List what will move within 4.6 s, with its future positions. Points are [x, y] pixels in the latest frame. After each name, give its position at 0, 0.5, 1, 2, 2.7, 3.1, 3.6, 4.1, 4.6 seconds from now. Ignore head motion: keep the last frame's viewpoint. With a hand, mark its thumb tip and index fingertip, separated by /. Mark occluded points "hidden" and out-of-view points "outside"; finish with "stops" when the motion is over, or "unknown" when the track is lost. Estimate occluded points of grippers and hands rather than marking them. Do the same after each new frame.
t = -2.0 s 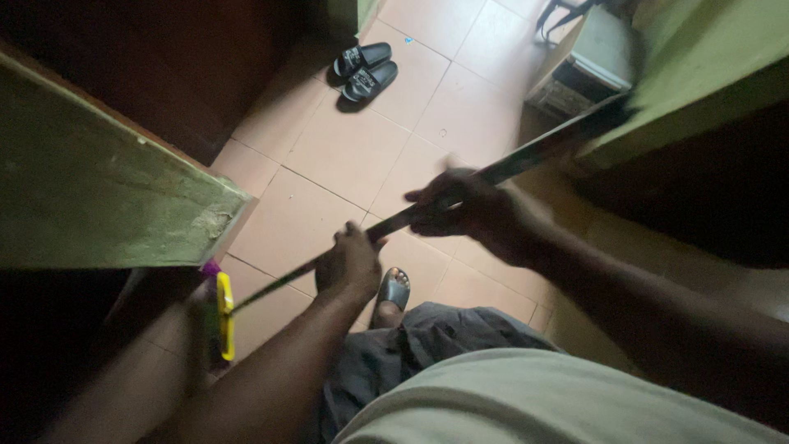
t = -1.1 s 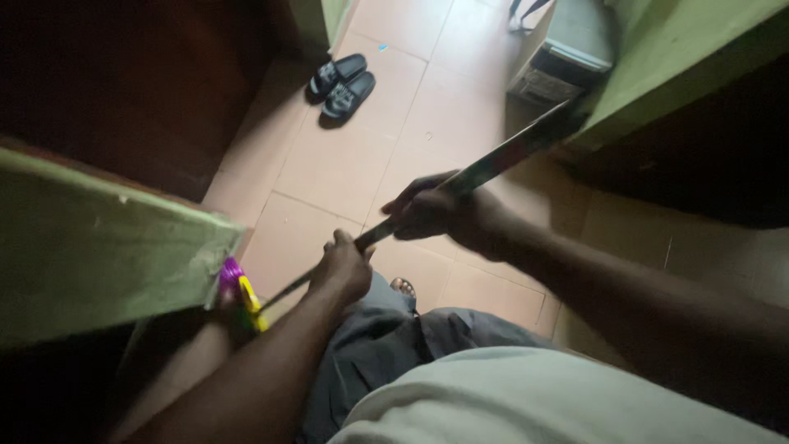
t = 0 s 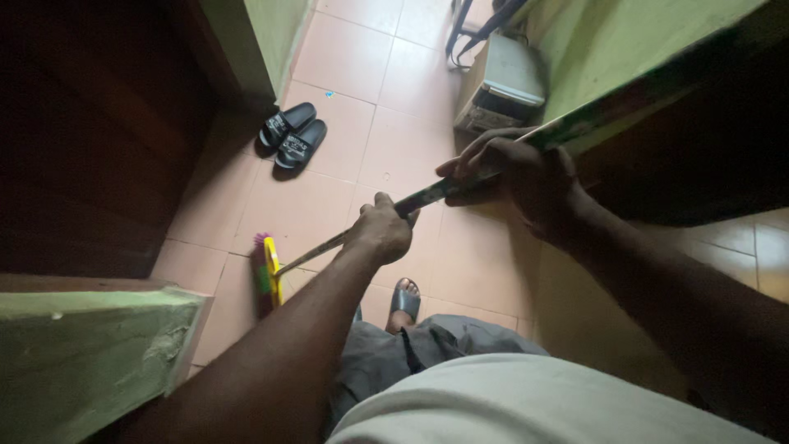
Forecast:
broom with green patterned handle and yellow-purple head: [413, 203] [405, 232] [368, 241] [267, 198] [233, 150] [217, 139] [223, 81] [258, 102] [325, 142]
left hand: [413, 212]/[381, 207] [405, 241]/[375, 236] [374, 242]/[329, 237] [288, 215]/[260, 187] [239, 152]/[232, 155] [228, 150]/[224, 141] [234, 99]/[231, 91] [266, 119]/[262, 108] [319, 157]/[311, 159]
right hand: [467, 161]/[467, 175] [456, 197]/[441, 209] [406, 241]/[394, 238] [275, 183]/[279, 189] [243, 114]/[248, 140] [223, 124]/[225, 121] [234, 51]/[231, 64] [265, 71]/[266, 86] [366, 113]/[357, 121]

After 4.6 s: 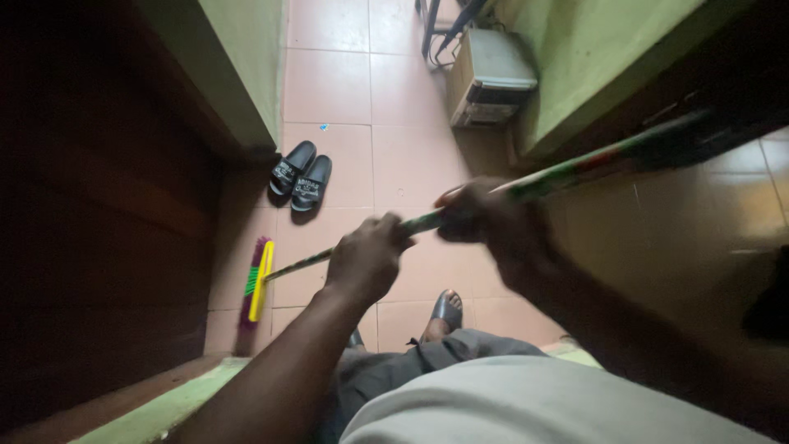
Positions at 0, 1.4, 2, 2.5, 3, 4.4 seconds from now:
broom with green patterned handle and yellow-purple head: [417, 224] [563, 192] [588, 130] [590, 224] [605, 337] [544, 377]
left hand: [409, 237]/[397, 239] [550, 208]/[528, 204] [572, 151]/[546, 151] [638, 217]/[588, 221] [652, 371]/[579, 361] [560, 436]/[529, 425]
right hand: [460, 193]/[450, 200] [625, 155]/[610, 164] [641, 101]/[626, 71] [510, 258]/[524, 245] [525, 368]/[537, 370] [478, 393]/[481, 391]

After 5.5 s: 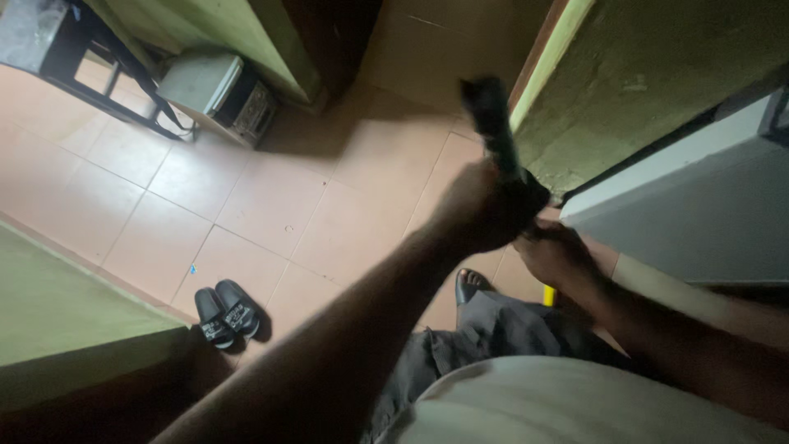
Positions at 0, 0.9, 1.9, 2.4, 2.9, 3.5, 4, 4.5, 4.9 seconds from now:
broom with green patterned handle and yellow-purple head: [510, 173] [560, 235] [732, 334] [683, 338] outside [691, 305] [720, 333] [725, 343] [697, 332]
left hand: [545, 202]/[527, 211] [594, 269]/[582, 269] outside [744, 360]/[742, 352] outside [751, 296]/[737, 319] [782, 338]/[767, 361] [787, 345]/[774, 368] [761, 334]/[735, 344]
right hand: [518, 239]/[517, 233] [569, 279]/[569, 278] [703, 374]/[716, 377] [679, 337]/[687, 339] outside [676, 321]/[678, 317] [694, 341]/[704, 347] [710, 342]/[716, 350] [676, 333]/[681, 333]

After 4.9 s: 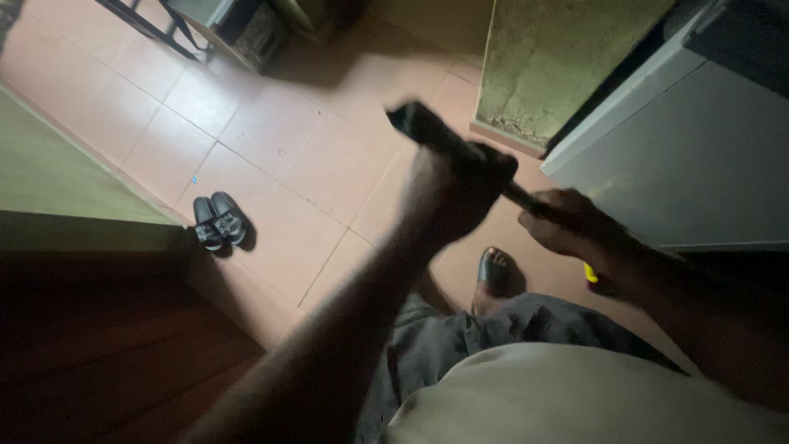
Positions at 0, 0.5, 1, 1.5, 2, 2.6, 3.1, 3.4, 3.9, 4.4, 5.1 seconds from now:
broom with green patterned handle and yellow-purple head: [515, 195] [524, 204] [492, 188] [450, 189] [412, 178] [409, 187] [384, 177] [347, 187] [334, 212] [336, 200] [330, 187]
left hand: [510, 157]/[500, 175] [534, 193]/[522, 207] [480, 171]/[477, 177] [432, 172]/[430, 177] [412, 184]/[412, 182] [389, 186]/[388, 193] [368, 173]/[369, 169] [310, 178]/[318, 179] [306, 211]/[314, 213] [306, 203]/[315, 205] [298, 203]/[304, 198]
right hand: [527, 215]/[539, 221] [541, 239]/[558, 248] [514, 218]/[531, 229] [465, 207]/[482, 206] [441, 204]/[461, 207] [421, 208]/[440, 208] [406, 194]/[432, 199] [373, 197]/[390, 191] [369, 224]/[376, 215] [381, 214]/[401, 211] [373, 185]/[400, 193]

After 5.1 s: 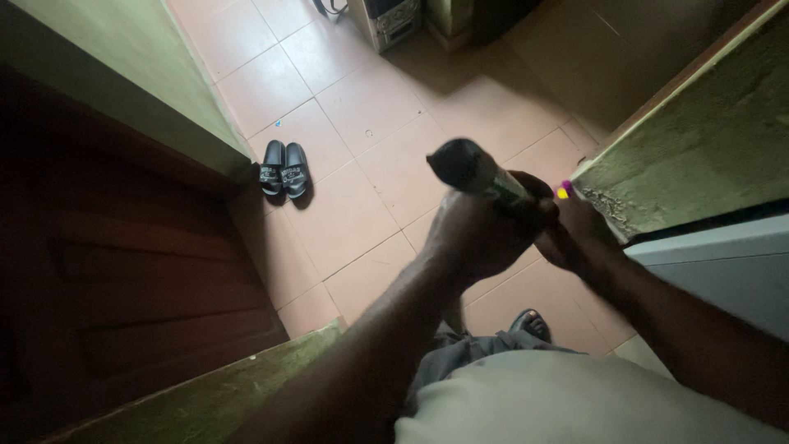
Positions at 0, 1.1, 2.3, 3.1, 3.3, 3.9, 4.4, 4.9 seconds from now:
broom with green patterned handle and yellow-purple head: [518, 197] [518, 195] [705, 173] outside outside outside outside outside
left hand: [551, 208]/[545, 205] [544, 195]/[536, 203] [722, 211]/[729, 165] outside outside [758, 393]/[746, 376] outside outside
right hand: [532, 210]/[547, 228] [522, 226]/[546, 248] [642, 195]/[636, 178] outside outside outside outside outside

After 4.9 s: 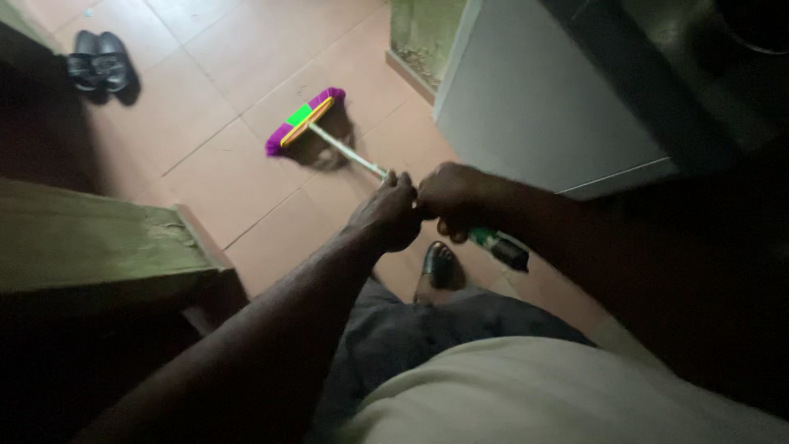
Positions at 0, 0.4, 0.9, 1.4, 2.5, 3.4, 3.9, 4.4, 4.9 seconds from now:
broom with green patterned handle and yellow-purple head: [401, 185] [411, 193] [390, 190] [335, 196] [218, 183] [243, 121] [356, 67] [446, 18] [444, 2]
left hand: [415, 211]/[411, 184] [438, 223]/[415, 189] [400, 207]/[407, 197] [349, 204]/[349, 201] [233, 193]/[236, 171] [254, 130]/[253, 130] [376, 88]/[371, 87] [465, 35]/[455, 36] [464, 14]/[455, 14]
right hand: [444, 234]/[443, 223] [455, 240]/[467, 235] [426, 221]/[442, 219] [353, 220]/[373, 220] [250, 225]/[239, 216] [298, 150]/[269, 152] [363, 65]/[386, 93] [460, 26]/[483, 44] [465, 14]/[483, 28]

